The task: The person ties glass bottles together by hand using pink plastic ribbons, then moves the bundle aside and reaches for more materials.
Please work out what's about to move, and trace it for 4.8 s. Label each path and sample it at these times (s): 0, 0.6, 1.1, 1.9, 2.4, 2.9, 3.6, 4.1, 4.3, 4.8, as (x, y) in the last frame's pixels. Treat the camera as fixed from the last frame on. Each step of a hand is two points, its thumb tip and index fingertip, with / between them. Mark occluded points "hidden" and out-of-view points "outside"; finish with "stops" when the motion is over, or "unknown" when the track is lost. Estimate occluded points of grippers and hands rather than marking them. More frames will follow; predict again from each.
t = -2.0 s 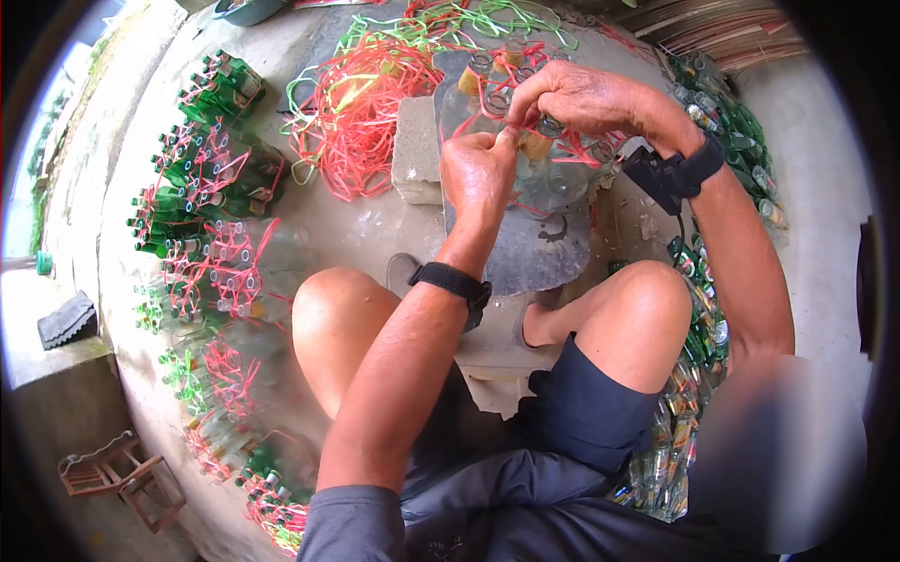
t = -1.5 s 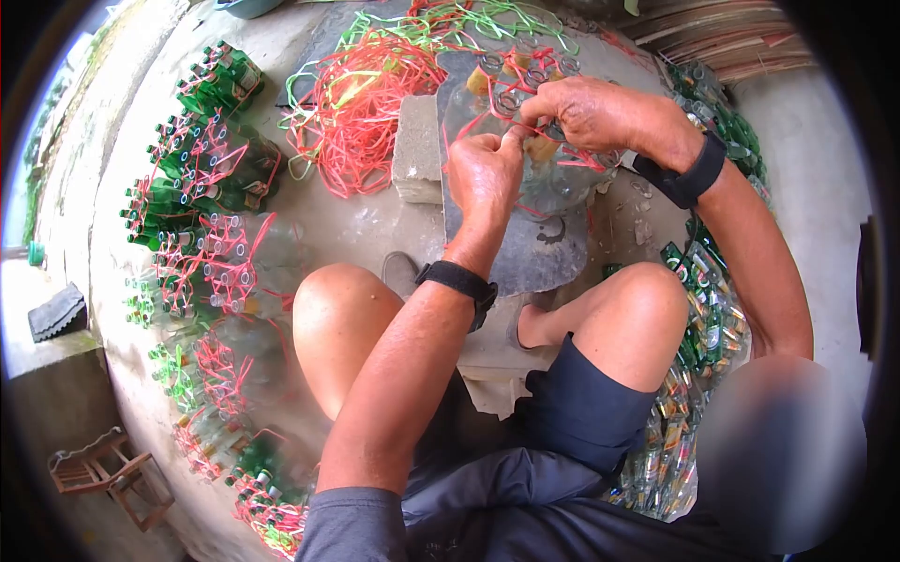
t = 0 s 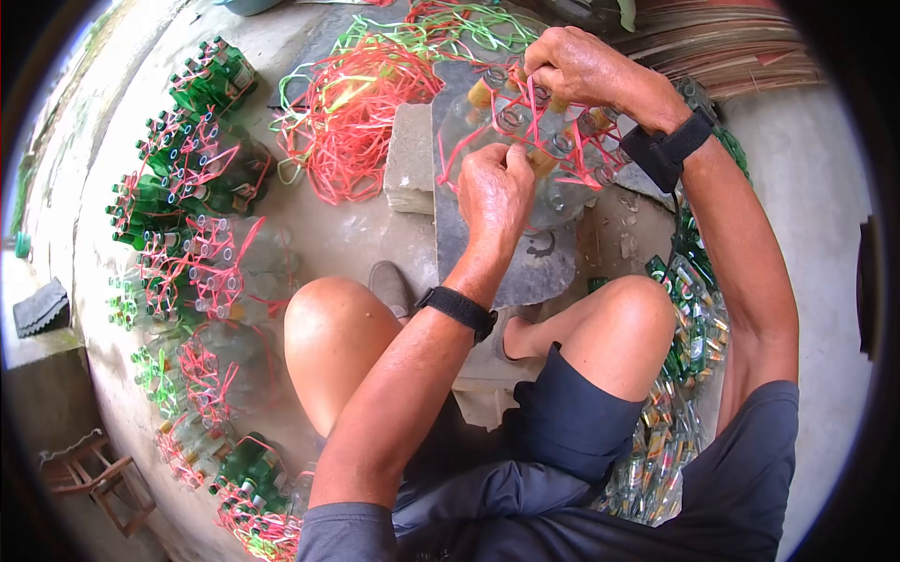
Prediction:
pink plastic ribbon: (534, 115) (526, 132) (526, 141) (513, 152) (517, 156) (514, 184) (531, 181) (550, 176) (545, 174) (538, 171)
left hand: (518, 147)/(519, 163) (511, 158)/(512, 173) (503, 169)/(505, 191) (497, 182)/(498, 190) (502, 188)/(501, 197) (525, 190)/(528, 202) (518, 152)/(538, 145) (527, 141)/(539, 134) (535, 140)/(539, 134) (531, 133)/(538, 131)
right hand: (541, 76)/(546, 72) (520, 84)/(530, 82) (535, 110)/(548, 88) (542, 145)/(550, 133) (542, 150)/(549, 127) (508, 169)/(516, 186) (522, 159)/(527, 179) (565, 151)/(565, 173) (586, 167)/(597, 165) (586, 187)/(589, 165)

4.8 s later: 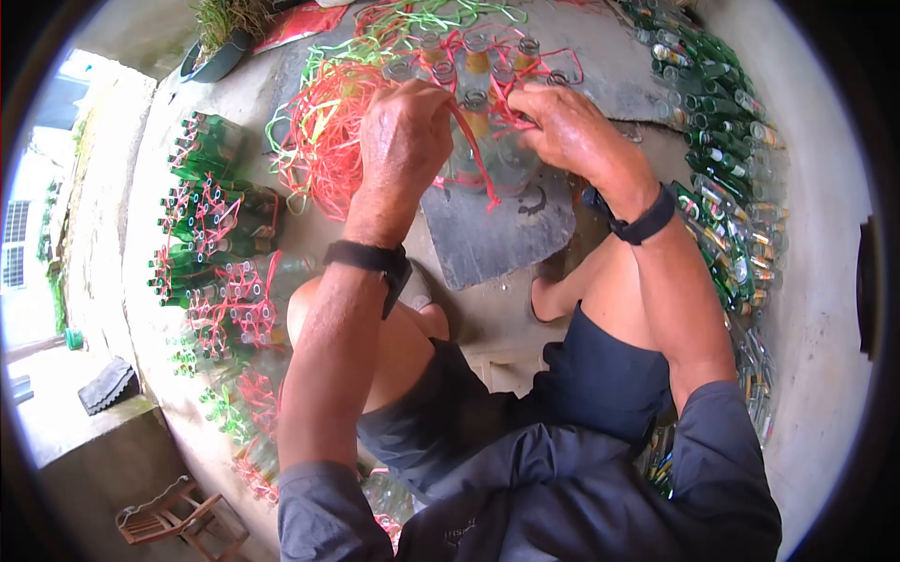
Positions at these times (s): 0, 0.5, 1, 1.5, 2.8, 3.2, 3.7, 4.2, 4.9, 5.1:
pink plastic ribbon: (468, 135) (480, 140) (528, 117) (552, 116) (498, 125) (488, 97) (476, 100) (466, 107) stops
left hand: (443, 105)/(450, 100) (456, 113)/(463, 107) (485, 128)/(479, 123) (508, 119)/(497, 112) (472, 124)/(474, 120) (473, 119)/(471, 124) (466, 125)/(464, 119) (467, 122)/(467, 116) (465, 125)/(463, 122) (464, 123)/(457, 122)
right hand: (528, 132)/(521, 109) (545, 136)/(536, 113) (568, 142)/(555, 119) (580, 128)/(566, 118) (529, 138)/(527, 128) (515, 70)/(511, 69) (490, 80)/(489, 79) (490, 98)/(484, 97) (483, 119)/(481, 99) (478, 115)/(474, 94)

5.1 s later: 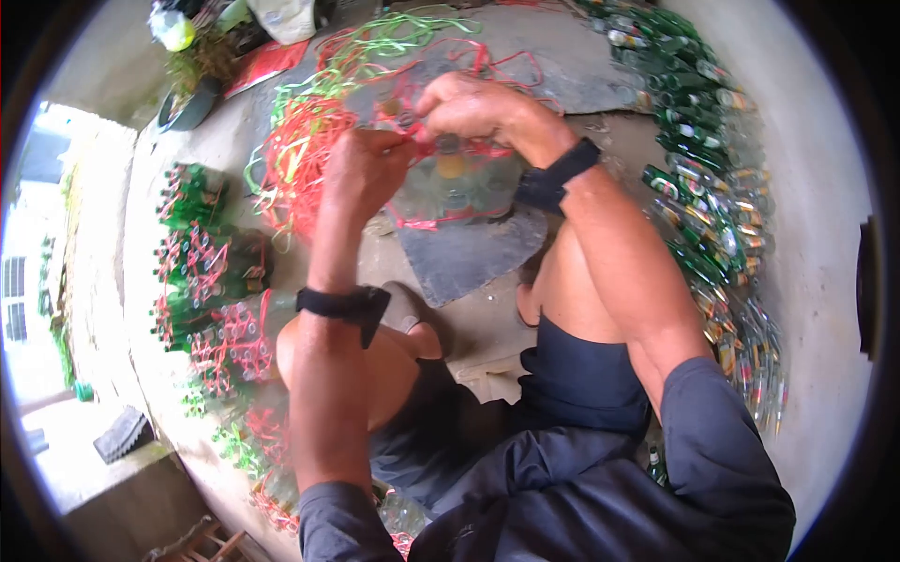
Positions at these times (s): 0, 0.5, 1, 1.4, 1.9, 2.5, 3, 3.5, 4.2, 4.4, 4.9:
right hand: (426, 137)/(422, 117) (427, 134)/(422, 126) (415, 141)/(428, 133) (440, 129)/(435, 126) (433, 130)/(434, 124) (426, 138)/(426, 129) (432, 131)/(426, 124) (439, 127)/(429, 117) (429, 138)/(419, 132) stops

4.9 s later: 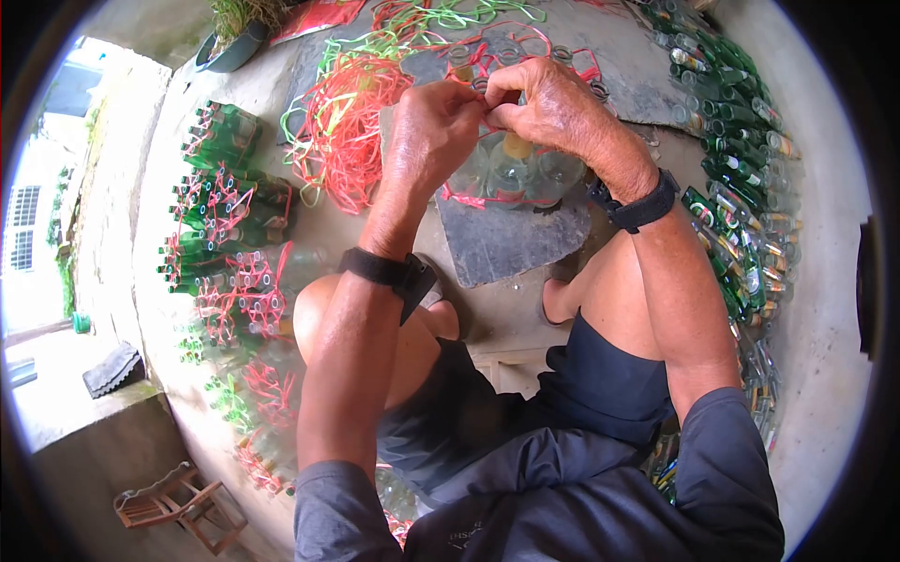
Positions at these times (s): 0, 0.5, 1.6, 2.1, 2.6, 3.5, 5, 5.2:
pink plastic ribbon: (485, 103) (484, 104) (486, 106) (494, 121) (496, 140) (503, 148) stops
left hand: (474, 106)/(480, 103) (475, 105)/(473, 103) (475, 101)/(476, 96) (485, 119)/(488, 104) (485, 124)/(490, 113) (485, 124)/(487, 111) (482, 131)/(487, 116) (478, 130)/(485, 116)
right hand: (497, 118)/(492, 109) (500, 107)/(503, 98) (507, 113)/(505, 107) (522, 138)/(513, 128) (521, 183)/(514, 176) (489, 190)/(516, 191) (500, 192)/(511, 193) (497, 187)/(510, 192)

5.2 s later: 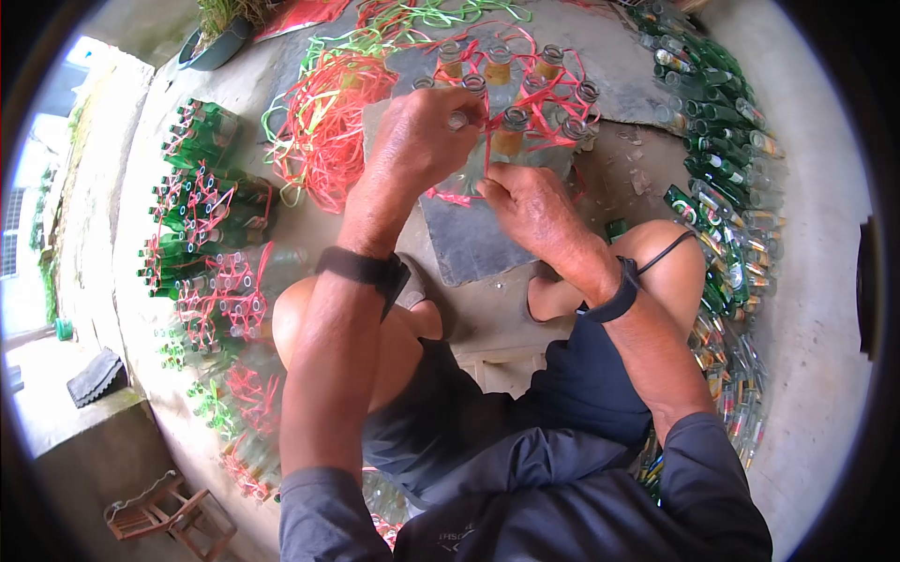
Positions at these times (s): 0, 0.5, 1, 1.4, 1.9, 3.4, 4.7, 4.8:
pink plastic ribbon: (488, 145) (486, 145) (492, 145) (489, 152) (488, 132) stops
left hand: (466, 127)/(474, 112) (466, 127)/(474, 112) (467, 126)/(474, 108) (441, 105)/(448, 91) (454, 107)/(462, 101) (456, 96)/(460, 86) (480, 103)/(472, 80) (483, 102)/(472, 85)
right hand: (485, 184)/(498, 189) (481, 186)/(492, 186) (497, 190)/(513, 195) (540, 124)/(544, 124) (518, 91)/(492, 95) (559, 89)/(544, 73) (494, 70)/(485, 66) (490, 69)/(481, 64)

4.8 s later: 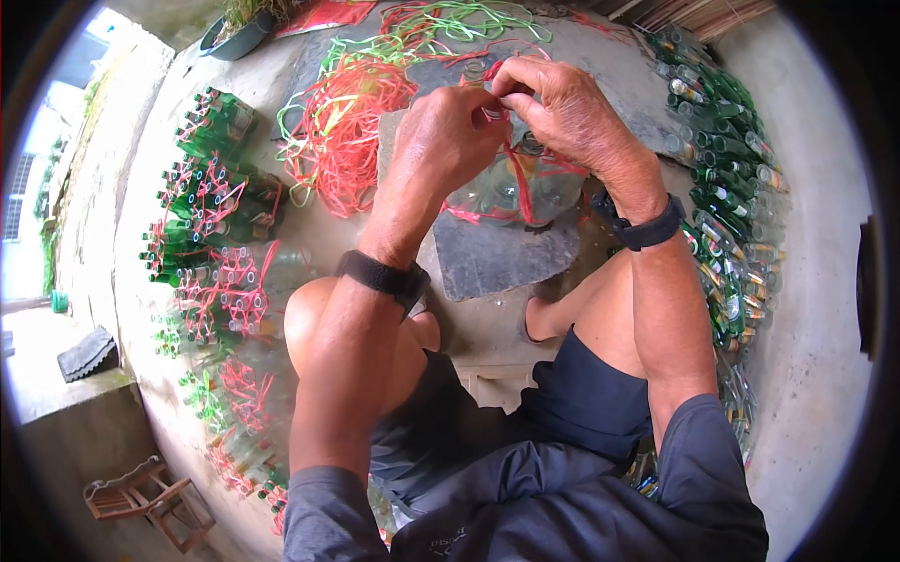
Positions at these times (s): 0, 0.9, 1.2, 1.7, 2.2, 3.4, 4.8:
pink plastic ribbon: (510, 152) (507, 148) (505, 145) (500, 133) (499, 131) (491, 117) (504, 136)
left hand: (504, 125)/(494, 106) (483, 108)/(471, 108) (483, 103)/(471, 105) (488, 98)/(475, 97) (487, 96)/(478, 93) (476, 74)/(464, 70) (410, 63)/(409, 58)
right hand: (514, 93)/(506, 87) (533, 110)/(517, 105) (527, 131)/(515, 120) (525, 141)/(516, 130) (522, 143)/(515, 134) (512, 141)/(520, 139) (573, 81)/(561, 69)

